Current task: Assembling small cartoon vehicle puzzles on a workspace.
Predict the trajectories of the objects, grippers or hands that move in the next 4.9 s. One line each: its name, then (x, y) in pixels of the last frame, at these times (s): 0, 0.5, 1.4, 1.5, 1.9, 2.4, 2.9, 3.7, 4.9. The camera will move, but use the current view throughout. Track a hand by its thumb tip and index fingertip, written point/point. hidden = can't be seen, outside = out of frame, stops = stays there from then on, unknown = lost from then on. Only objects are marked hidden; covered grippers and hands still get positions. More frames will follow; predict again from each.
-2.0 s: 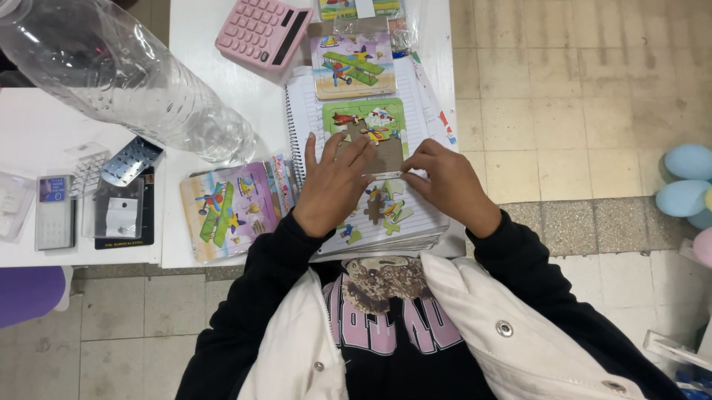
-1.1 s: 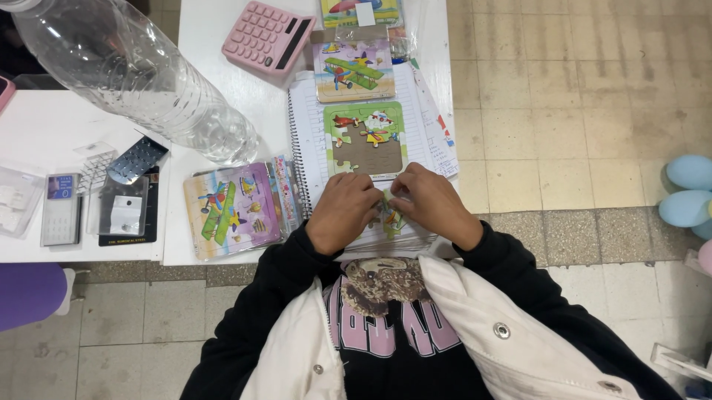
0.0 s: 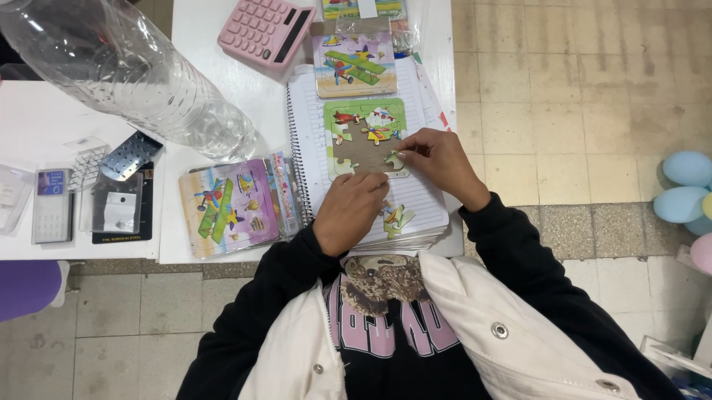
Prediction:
green puzzle piece with orange stripe: (393, 214) (393, 214) (393, 214) (393, 214) (393, 214) (393, 214) (392, 211) (383, 199) (387, 156)
left hand: (380, 208)/(386, 189) (378, 207)/(382, 191) (377, 208)/(385, 185) (377, 207)/(384, 186) (377, 209)/(384, 187) (373, 204)/(385, 181) (357, 188)/(360, 170) (373, 193)/(387, 169) (378, 154)/(381, 149)
right hand: (401, 157)/(401, 148) (401, 162)/(400, 154) (407, 174)/(402, 158) (406, 175)/(402, 159) (402, 167)/(398, 153) (407, 209)/(404, 189) (405, 225)/(401, 202) (396, 197)/(390, 185) (403, 184)/(401, 167)

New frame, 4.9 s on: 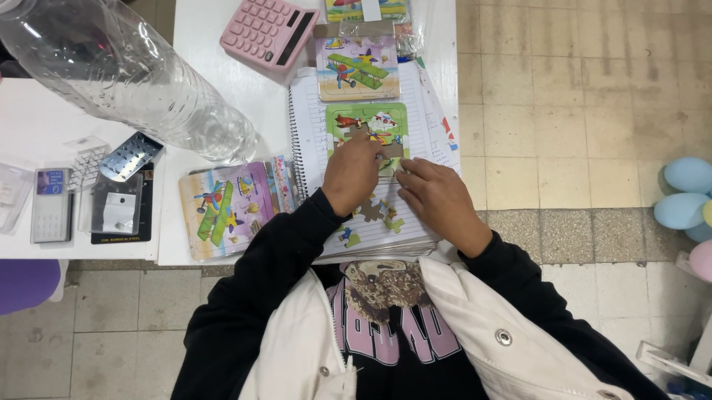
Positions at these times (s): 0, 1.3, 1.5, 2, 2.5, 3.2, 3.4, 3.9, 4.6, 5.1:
left hand: (376, 162)/(380, 157) (369, 194)/(368, 191) (361, 200)/(370, 172) (364, 194)/(370, 166) (367, 189)/(371, 183) (374, 191)/(378, 186) stops
right hand: (402, 193)/(399, 175) (400, 193)/(390, 175) (401, 193)/(392, 174) (394, 184)/(383, 161) (389, 183)/(386, 170) stops

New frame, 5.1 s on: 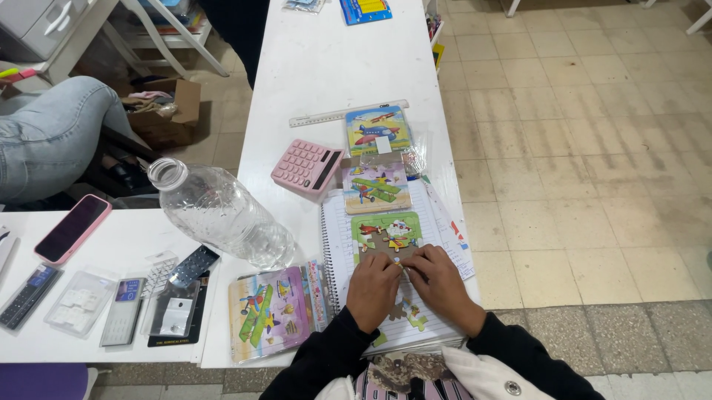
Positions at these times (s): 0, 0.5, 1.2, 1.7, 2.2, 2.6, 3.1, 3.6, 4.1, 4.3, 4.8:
green puzzle piece with orange stripe: (398, 262) (399, 263) (398, 262) (398, 264) (398, 265) (399, 265) (400, 268) (385, 273) stops
blue and yellow puzzle piece: (397, 311) (397, 311) (397, 311) (397, 311) (397, 311) (397, 311) (397, 311) (397, 311) (397, 311) (377, 312) (381, 303)
left hand: (397, 278)/(397, 274) (398, 278)/(397, 275) (397, 277)/(397, 274) (397, 279)/(397, 274) (398, 281)/(397, 274) (398, 281)/(397, 275) (400, 283)/(399, 278) (367, 294)/(365, 276) (356, 326)/(357, 315) (363, 333)/(366, 317) (355, 325)/(354, 309)
right hand: (409, 272)/(404, 261) (409, 272)/(404, 261) (409, 272)/(404, 262) (409, 273)/(404, 263) (410, 274)/(405, 264) (410, 274)/(405, 264) (411, 277)/(405, 267) (420, 273)/(415, 259) (383, 329)/(383, 302) (380, 326)/(386, 307) (397, 300)/(399, 299)

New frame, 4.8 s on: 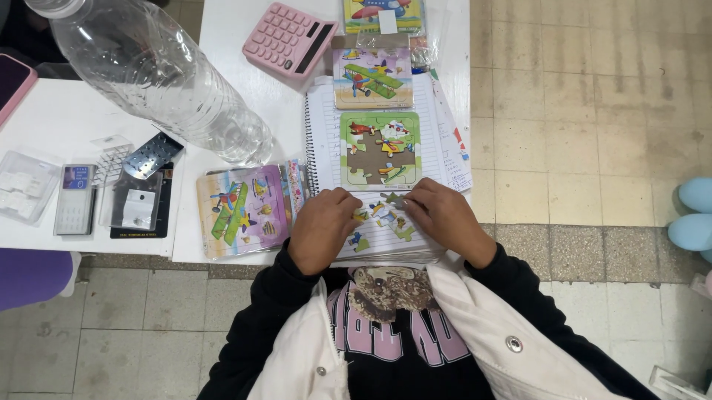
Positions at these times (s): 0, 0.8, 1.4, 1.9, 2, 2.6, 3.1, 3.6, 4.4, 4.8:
left hand: (357, 225)/(358, 209) (361, 230)/(360, 211) (370, 228)/(366, 209) (375, 211)/(375, 206) (378, 213)/(376, 206) (370, 205)/(371, 198) (371, 205)/(373, 196) (370, 205)/(372, 196) (368, 205)/(368, 193) (373, 227)/(370, 208)
right hand: (406, 205)/(407, 203) (396, 218)/(409, 199) (405, 211)/(406, 206) (400, 220)/(393, 212) (402, 216)/(396, 209) (404, 211)/(398, 196) (404, 213)/(398, 197) (409, 210)/(399, 194) (415, 215)/(413, 205) (394, 229)/(400, 215)

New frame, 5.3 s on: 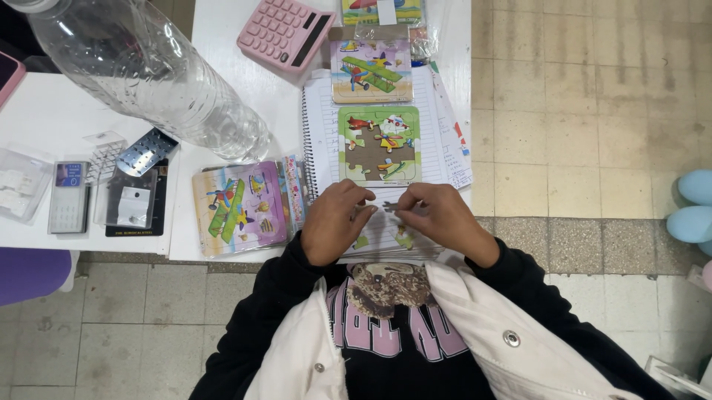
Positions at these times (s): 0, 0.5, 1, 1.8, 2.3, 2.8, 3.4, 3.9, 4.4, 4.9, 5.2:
blue and yellow puzzle piece: (392, 207) (394, 144) (386, 153) (384, 160) (384, 160) (387, 157) (401, 157) (387, 160) stops
left hand: (374, 210)/(370, 199) (390, 215)/(395, 188) (389, 212)/(394, 192) (382, 207)/(392, 190) stops
right hand: (401, 216)/(403, 212) (407, 149)/(399, 135) (397, 157)/(391, 149) (390, 157)/(389, 147) (392, 158)/(391, 148) (394, 162)/(391, 149) (403, 161)/(406, 156) (396, 159)/(391, 150) (394, 164)/(391, 153) (398, 169)/(389, 159) (398, 172)/(389, 162)

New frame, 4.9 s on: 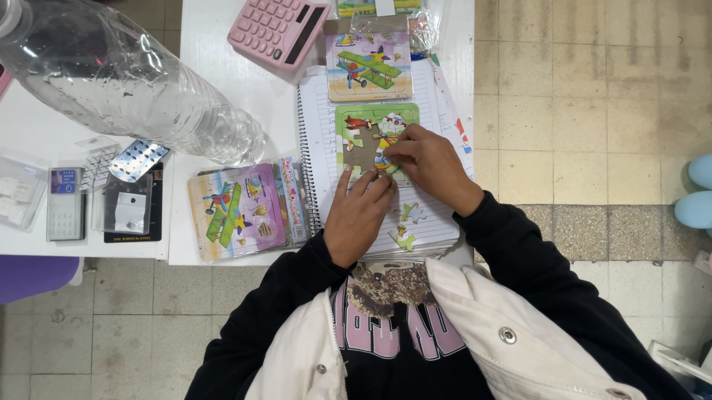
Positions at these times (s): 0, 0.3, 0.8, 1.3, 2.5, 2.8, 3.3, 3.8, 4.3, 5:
left hand: (379, 206)/(391, 186) (377, 205)/(391, 183) (380, 205)/(391, 182) (389, 200)/(385, 164) (390, 195)/(379, 163) (389, 198)/(380, 159) (386, 198)/(378, 164) (377, 200)/(380, 166) (336, 234)/(335, 206) (332, 215)/(332, 201)
right hand: (397, 164)/(388, 153) (397, 167)/(387, 157) (396, 173)/(391, 162) (402, 193)/(398, 165) (388, 161)/(393, 135) (382, 153)/(379, 127) (400, 179)/(389, 146) (407, 183)/(400, 147) (403, 209)/(394, 191) (389, 214)/(381, 196)

